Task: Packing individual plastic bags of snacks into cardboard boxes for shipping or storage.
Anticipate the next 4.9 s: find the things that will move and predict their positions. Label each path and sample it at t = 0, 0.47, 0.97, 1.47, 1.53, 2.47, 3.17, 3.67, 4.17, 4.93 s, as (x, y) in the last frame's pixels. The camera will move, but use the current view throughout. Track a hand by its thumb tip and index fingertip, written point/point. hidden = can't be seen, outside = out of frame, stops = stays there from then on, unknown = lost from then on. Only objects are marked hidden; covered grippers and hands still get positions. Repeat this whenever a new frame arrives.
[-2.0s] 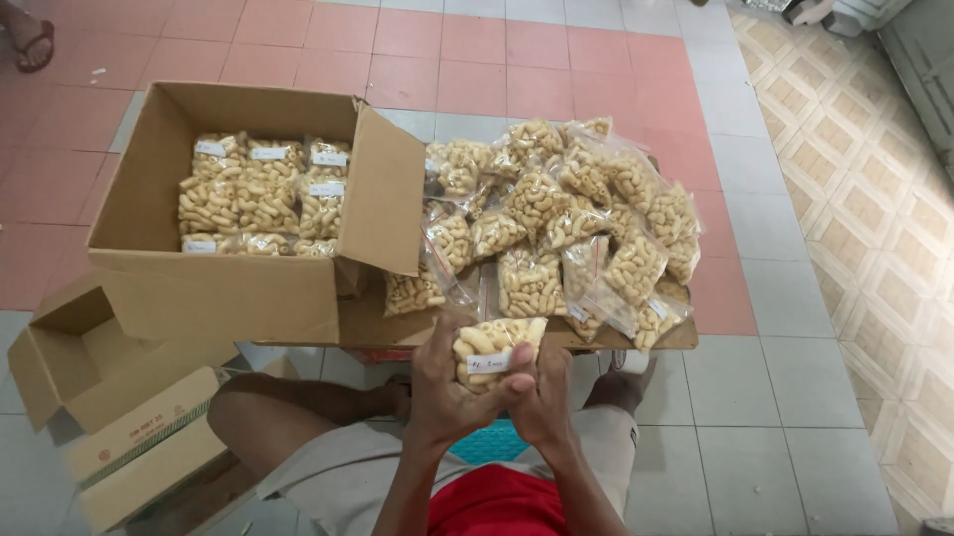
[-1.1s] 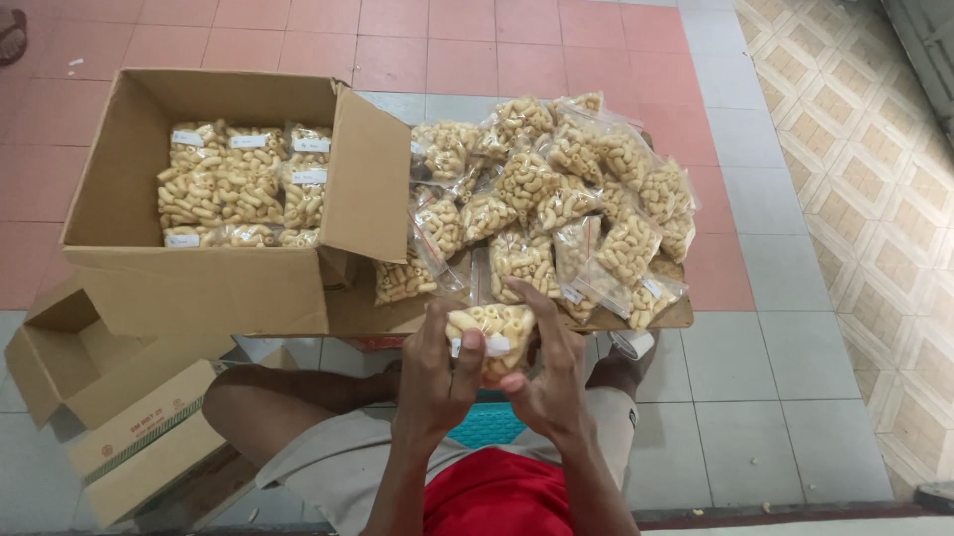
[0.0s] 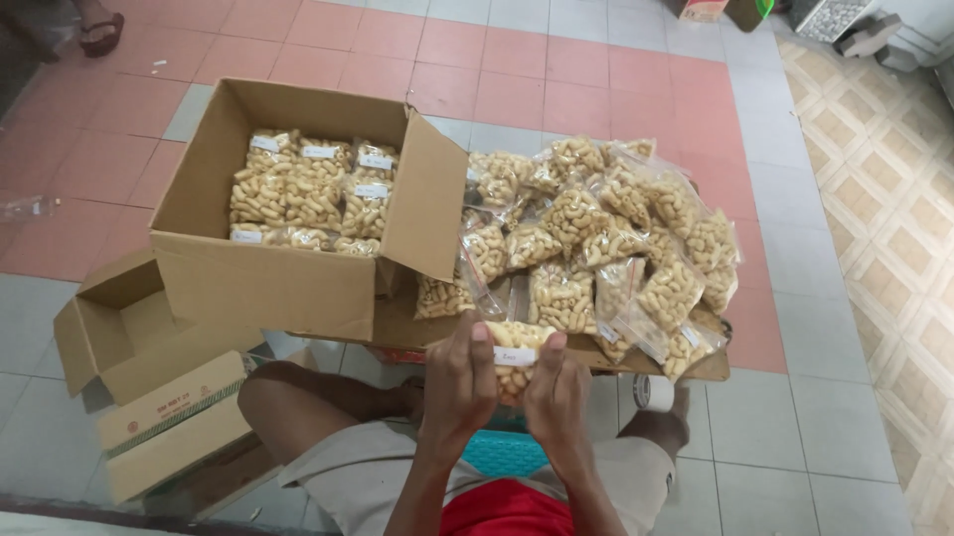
clear snack bag with white label: (514, 357) (483, 355) (447, 350) (336, 285) (319, 276) (238, 208) (237, 228) (238, 230) (250, 223) (250, 223)
left hand: (478, 331)/(489, 344) (437, 323)/(451, 342) (405, 339)/(414, 359) (283, 293)/(311, 308) (244, 307)/(307, 291) (226, 295)/(207, 227) (240, 292)/(208, 228) (240, 293)/(209, 230) (239, 292)/(211, 227) (260, 319)/(250, 273)
right hand: (556, 338)/(539, 387) (501, 366)/(526, 378) (450, 385)/(422, 316) (351, 319)/(347, 286) (341, 306)/(339, 278) (235, 226)/(237, 189) (234, 251)/(237, 213) (241, 247)/(251, 212) (277, 228)/(279, 215) (457, 198)/(464, 167)

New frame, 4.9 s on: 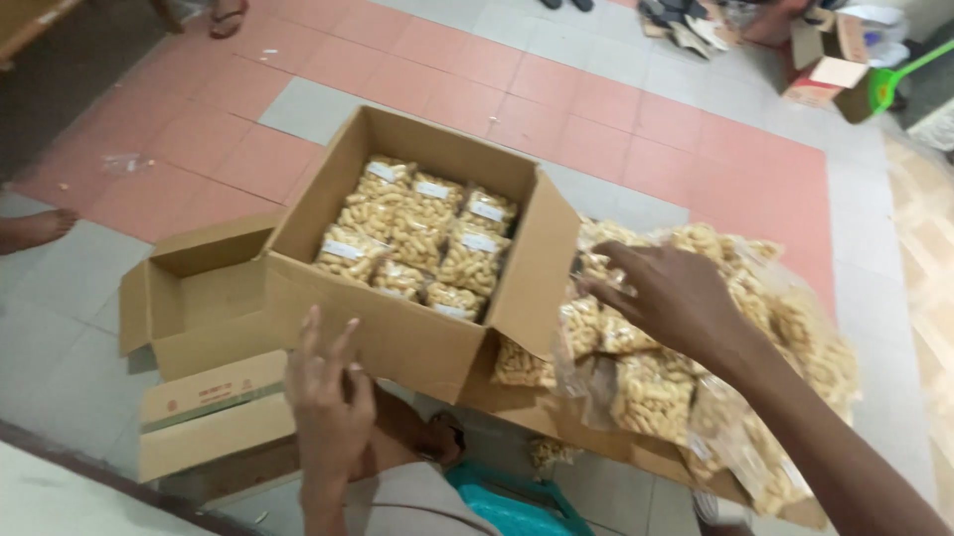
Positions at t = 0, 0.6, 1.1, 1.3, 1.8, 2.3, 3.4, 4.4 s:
clear snack bag with white label: (786, 310) (786, 310) (786, 310) (785, 312) (782, 382) (687, 401) (603, 483) (622, 533)
left hand: (350, 366)/(353, 320) (385, 381)/(392, 374) (400, 417)/(424, 411) (488, 420)/(510, 424) (726, 453)/(706, 406) (705, 464)/(702, 392) (655, 518)/(658, 495) outside
right hand: (585, 288)/(593, 251) (821, 379)/(830, 365) (796, 340)/(841, 295) (797, 326)/(820, 301) (852, 450)/(824, 402) (733, 477)/(736, 420) (638, 497)/(649, 510) outside

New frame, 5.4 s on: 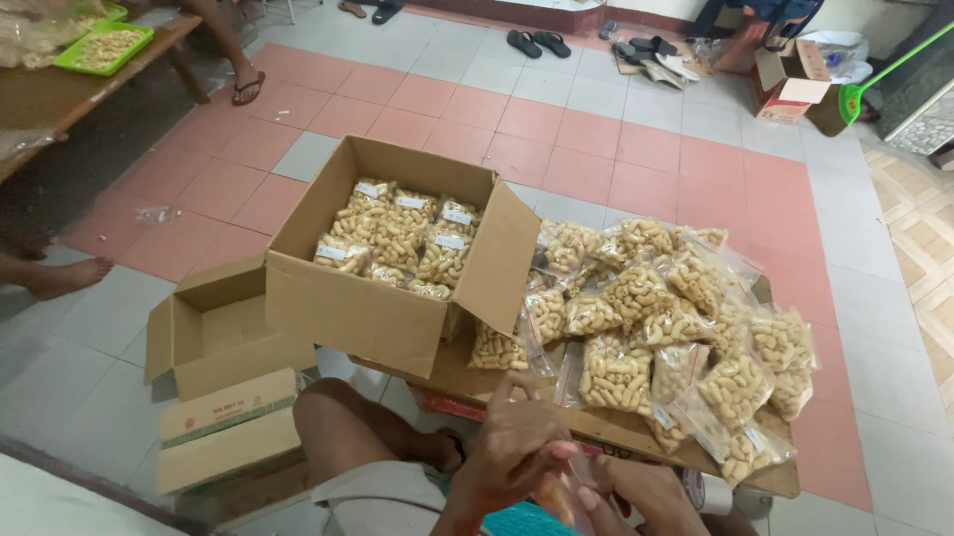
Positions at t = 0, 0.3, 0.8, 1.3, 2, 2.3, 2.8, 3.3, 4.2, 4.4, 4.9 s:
clear snack bag with white label: (563, 491) (576, 506) (582, 488) (572, 507) stops
left hand: (567, 438)/(557, 460) (590, 471)/(589, 467) (598, 443)/(580, 450) (604, 452)/(568, 470) (582, 440)/(576, 455) (588, 431)/(582, 448) (596, 443)/(568, 459) (594, 433)/(585, 452) (595, 443)/(577, 454) (590, 442)/(558, 465) (586, 447)/(556, 468)
right hand: (586, 481)/(620, 520) (599, 485)/(621, 515) (603, 466)/(592, 458) (591, 457)/(606, 490) (593, 461)/(590, 474) (596, 453)/(588, 456) (589, 466)/(594, 468) (605, 453)/(603, 471) (587, 455)/(605, 484) (583, 462)/(583, 481) (594, 486)/(614, 508)

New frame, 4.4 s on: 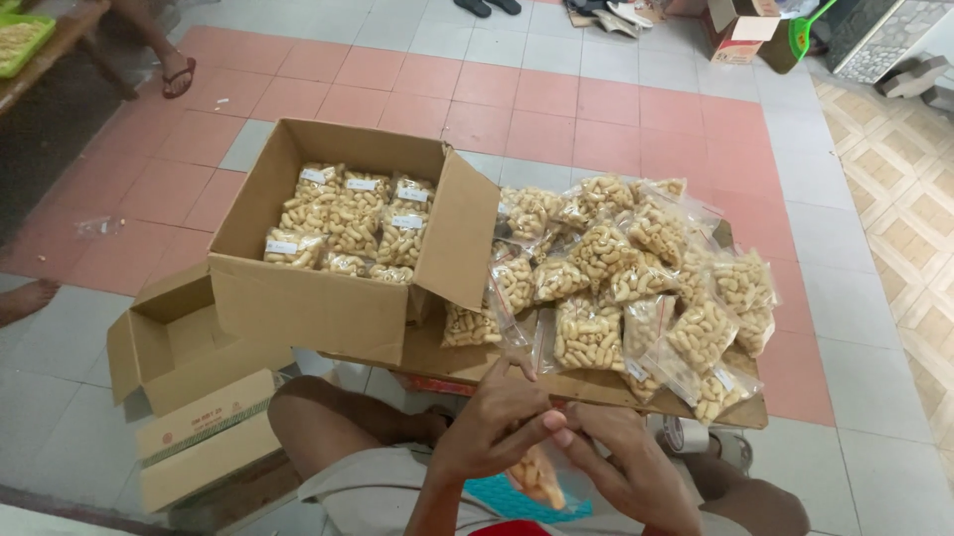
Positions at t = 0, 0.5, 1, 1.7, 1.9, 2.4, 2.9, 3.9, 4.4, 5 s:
clear snack bag with white label: (543, 473) (545, 471) (554, 469) (569, 454) (572, 441) (548, 471) (545, 481) (511, 480) (494, 479) (532, 475)
left hand: (557, 410)/(529, 435) (553, 415)/(527, 438) (569, 421)/(544, 440) (577, 397)/(543, 424) (571, 382)/(541, 415) (566, 420)/(541, 436) (567, 440)/(552, 470) (479, 498)/(517, 455) (505, 455)/(478, 464) (540, 443)/(510, 462)
right hand: (554, 428)/(558, 446) (568, 450)/(589, 468) (584, 465)/(585, 432) (586, 417)/(585, 430) (583, 405)/(584, 429) (564, 438)/(591, 446) (559, 452)/(590, 460) (549, 466)/(576, 473) (527, 461)/(561, 470) (563, 456)/(559, 450)

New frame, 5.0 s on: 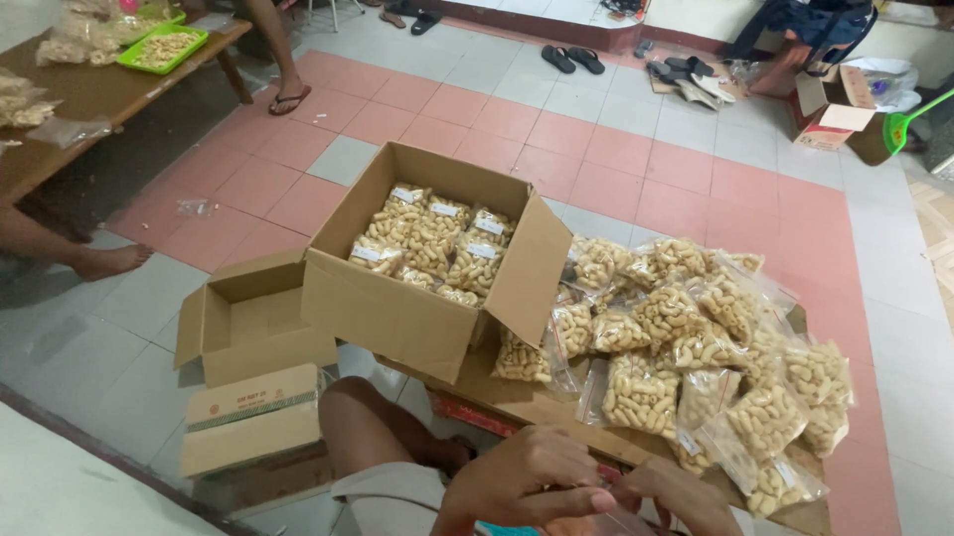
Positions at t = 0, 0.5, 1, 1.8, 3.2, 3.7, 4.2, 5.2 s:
left hand: (605, 490)/(567, 504) (610, 469)/(582, 476) (610, 478)/(555, 483) (621, 477)/(575, 484) (621, 456)/(591, 466) (640, 458)/(607, 478) (640, 482)/(581, 489) (612, 473)/(563, 474)
right hand: (616, 512)/(610, 505) (615, 487)/(611, 497) (606, 510)/(603, 516) (607, 490)/(611, 505) unknown

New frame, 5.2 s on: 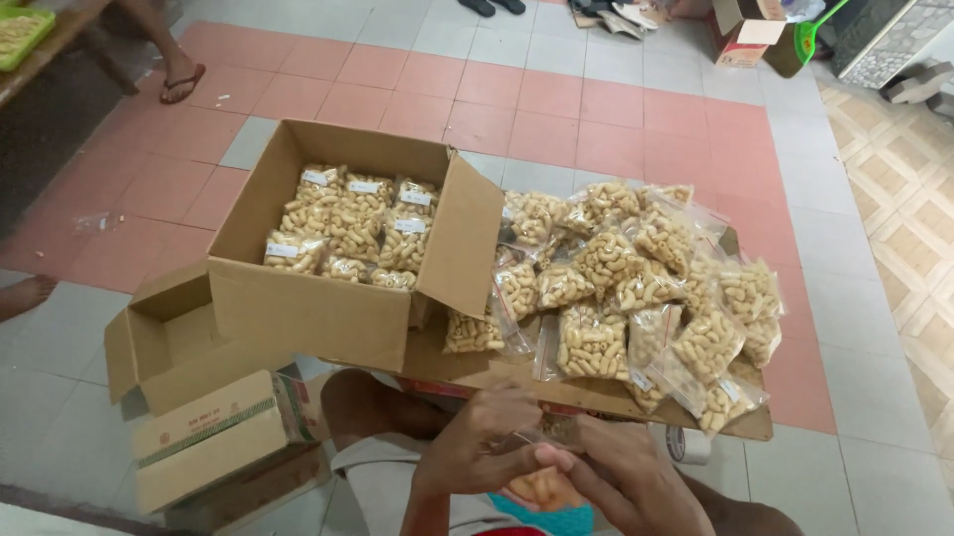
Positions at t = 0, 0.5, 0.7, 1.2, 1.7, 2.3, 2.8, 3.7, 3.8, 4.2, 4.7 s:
clear snack bag with white label: (543, 481) (543, 477) (533, 467) (524, 464) (524, 456) (554, 434) (559, 411) (562, 412) (563, 411) (544, 398) (547, 394)
left hand: (556, 444)/(512, 451) (549, 443)/(524, 448) (542, 437)/(516, 443) (523, 418)/(489, 434) (513, 407)/(478, 425) (531, 404)/(523, 419) (559, 453)/(554, 376) (570, 452)/(544, 392) (569, 444)/(540, 402) (555, 428)/(527, 386) (553, 416)/(518, 379)
right hand: (555, 457)/(553, 459) (562, 466)/(547, 453) (561, 466)/(578, 483) (572, 476)/(599, 491) (589, 463)/(601, 480) (550, 426)/(571, 414) (580, 390)/(614, 396) (530, 359)/(561, 369) (531, 362)/(552, 377) (517, 358)/(531, 372) (535, 362)/(522, 324)

